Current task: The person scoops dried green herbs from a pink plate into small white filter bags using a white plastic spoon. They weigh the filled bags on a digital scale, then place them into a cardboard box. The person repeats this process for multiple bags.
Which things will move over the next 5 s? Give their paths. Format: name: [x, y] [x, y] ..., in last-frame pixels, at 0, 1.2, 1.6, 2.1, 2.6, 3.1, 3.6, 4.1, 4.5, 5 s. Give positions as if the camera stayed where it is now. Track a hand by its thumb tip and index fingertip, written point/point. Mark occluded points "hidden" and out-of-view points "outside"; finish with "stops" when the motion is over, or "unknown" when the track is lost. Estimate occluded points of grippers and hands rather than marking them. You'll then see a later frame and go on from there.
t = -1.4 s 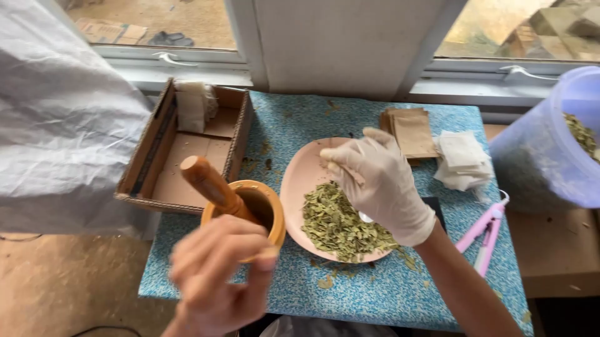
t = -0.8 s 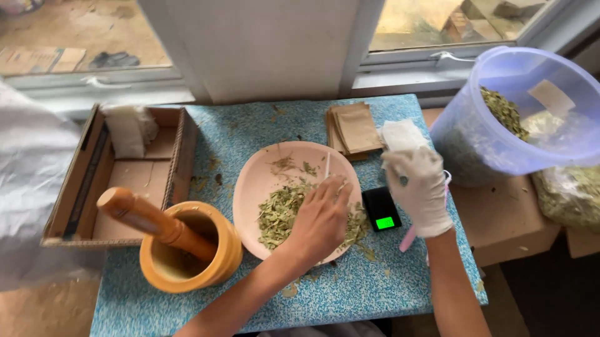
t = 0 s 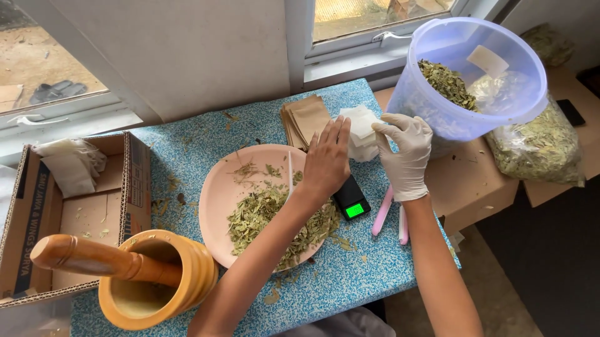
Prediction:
small white filter bag: [361, 123] [254, 169] [253, 179] [260, 184] [267, 176] [269, 179] [267, 180] [267, 185] [269, 183] [272, 189]
left hand: [340, 153]/[349, 120] [260, 181]/[260, 196] [260, 185]/[260, 199] [265, 188]/[267, 193] [261, 182]/[266, 186] [266, 183]/[262, 186] [264, 182]/[262, 185] [274, 190]/[265, 191] [271, 191]/[260, 194] [279, 194]/[267, 196]
right hand: [378, 128]/[375, 128] [283, 182]/[268, 163] [263, 192]/[261, 186] [272, 181]/[265, 189] [280, 176]/[275, 168] [281, 178]/[281, 169] [277, 181]/[274, 173] [277, 176]/[270, 174] [279, 176]/[273, 173] [280, 181]/[270, 186]

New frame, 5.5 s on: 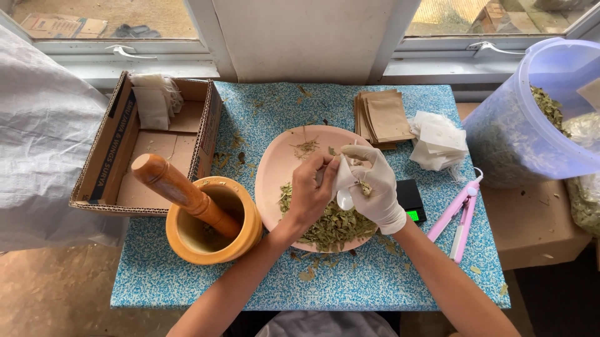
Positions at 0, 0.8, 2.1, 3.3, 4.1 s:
white plastic spoon: [345, 194] [345, 194] [353, 164] [365, 167] [357, 175]
small white filter bag: [343, 174] [343, 162] [312, 168] stops
left hand: [334, 160]/[342, 165] [350, 176]/[343, 142] [316, 177]/[308, 160] stops
right hand: [352, 170]/[349, 180] [357, 163]/[353, 168] [364, 160]/[365, 157] [370, 161]/[375, 155] [375, 157]/[363, 162]

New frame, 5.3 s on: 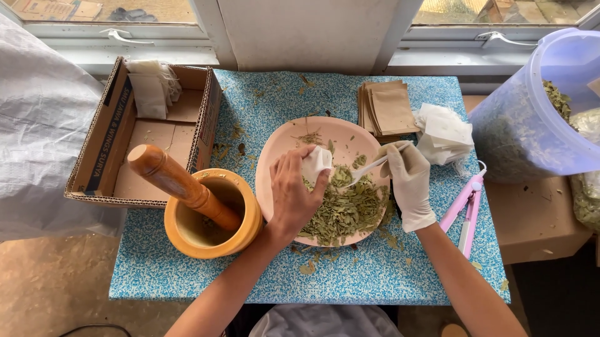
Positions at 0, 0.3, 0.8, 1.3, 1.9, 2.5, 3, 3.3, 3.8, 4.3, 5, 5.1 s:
white plastic spoon: [375, 163] [376, 160] [355, 172] [355, 174] [396, 156] [386, 164] [375, 168] [365, 180] [367, 184] [357, 180] [364, 162] [369, 157]
small white filter bag: [317, 163] [320, 165] [318, 163] [318, 164] [328, 172] [328, 175] [330, 175] [331, 175] [329, 173] [321, 165] stops
left hand: [326, 171]/[314, 150] [331, 173]/[318, 149] [328, 171]/[315, 148] [329, 171]/[316, 148] [335, 181]/[326, 156] [334, 187]/[332, 158] [336, 183]/[333, 158] [339, 186]/[332, 157] [335, 178]/[328, 152] [331, 170]/[316, 144] stops
right hand: [391, 144]/[378, 154] [399, 143]/[383, 150] [366, 158]/[357, 162] [362, 160]/[355, 167] [426, 139]/[407, 148] [414, 153]/[396, 159] [394, 158]/[381, 164] [369, 177]/[366, 176] [372, 191]/[369, 184] [371, 164]/[359, 171] [381, 148]/[371, 151] [389, 146]/[378, 149]

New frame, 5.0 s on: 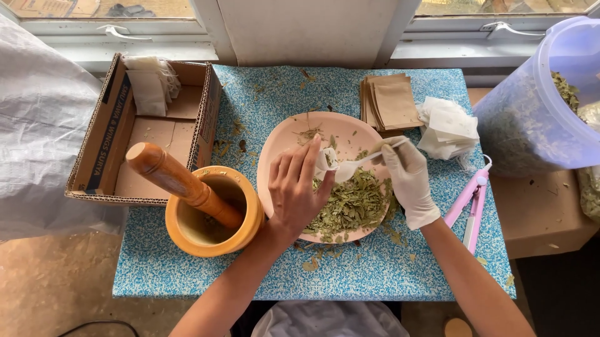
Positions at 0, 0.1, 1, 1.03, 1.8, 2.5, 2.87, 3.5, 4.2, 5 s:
white plastic spoon: [367, 159] [372, 153] [398, 151] [399, 150] [374, 164] [368, 167] [373, 161] [368, 175] [376, 170] [391, 171]
small white filter bag: [325, 162] [325, 161] [329, 166] [330, 166] [331, 168] [334, 171] [333, 171] [339, 178] [349, 181] [342, 175]
left hand: [334, 166]/[320, 139] [333, 165]/[318, 138] [338, 173]/[326, 145] [338, 174]/[327, 145] [337, 176]/[331, 148] [343, 179]/[337, 151] [325, 163]/[328, 146] [331, 168]/[338, 155] [344, 181]/[349, 169] [346, 185]/[345, 159]
right hand: [385, 144]/[375, 148] [393, 142]/[382, 145] [423, 137]/[407, 144] [424, 137]/[407, 144] [386, 158]/[379, 160] [378, 161]/[368, 162] [389, 155]/[376, 158] [378, 170]/[368, 171] [396, 160]/[382, 165] [416, 162]/[401, 165]

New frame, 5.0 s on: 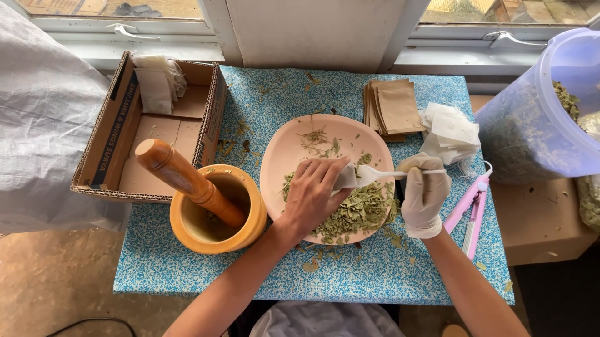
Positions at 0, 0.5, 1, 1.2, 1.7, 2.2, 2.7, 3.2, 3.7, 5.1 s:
white plastic spoon: [394, 174] [372, 177] [386, 171] [370, 179] [387, 174] [369, 177] [385, 164] [402, 160] [355, 172] [392, 158]
small white filter bag: [345, 177] [345, 179] [345, 182] [345, 185] [347, 182] [344, 185] [345, 169] [332, 166] [312, 150] [330, 167]
left hand: [348, 187]/[348, 161] [348, 186]/[350, 164] [345, 173]/[346, 166] [344, 173]/[344, 174] [339, 169]/[339, 172] [342, 171]/[343, 173] [356, 186]/[344, 148] [336, 173]/[333, 151] [321, 156]/[305, 136] [339, 175]/[331, 153]
right hand: [418, 165]/[404, 168] [382, 171]/[375, 176] [405, 163]/[391, 167] [383, 170]/[370, 175] [410, 166]/[395, 169] [382, 169]/[369, 173] [404, 157]/[390, 160] [433, 154]/[414, 153] [366, 166]/[363, 170] [419, 154]/[400, 156]

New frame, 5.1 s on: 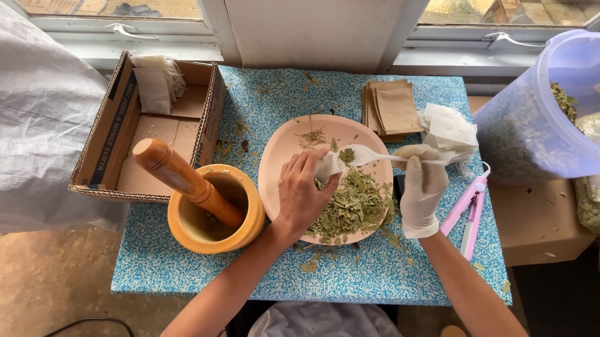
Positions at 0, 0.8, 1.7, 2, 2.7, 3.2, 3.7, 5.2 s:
white plastic spoon: [390, 158] [364, 167] [370, 166] [361, 169] [371, 165] [380, 162] [354, 175] [396, 153]
small white filter bag: [328, 167] [314, 156] [311, 155] [311, 154] [313, 156] [319, 160] [316, 158] [328, 169]
left hand: [338, 175]/[329, 152] [325, 162]/[312, 141] [322, 159]/[307, 139] [322, 159]/[308, 139] [324, 161]/[310, 140] [331, 166]/[319, 146] [327, 163]/[315, 144] [339, 175]/[329, 154]
right hand: [417, 154]/[398, 156] [385, 157]/[371, 162] [391, 155]/[379, 158] [383, 154]/[372, 161] [389, 152]/[378, 157] [402, 149]/[390, 155] [366, 164]/[358, 169] [425, 146]/[407, 149]

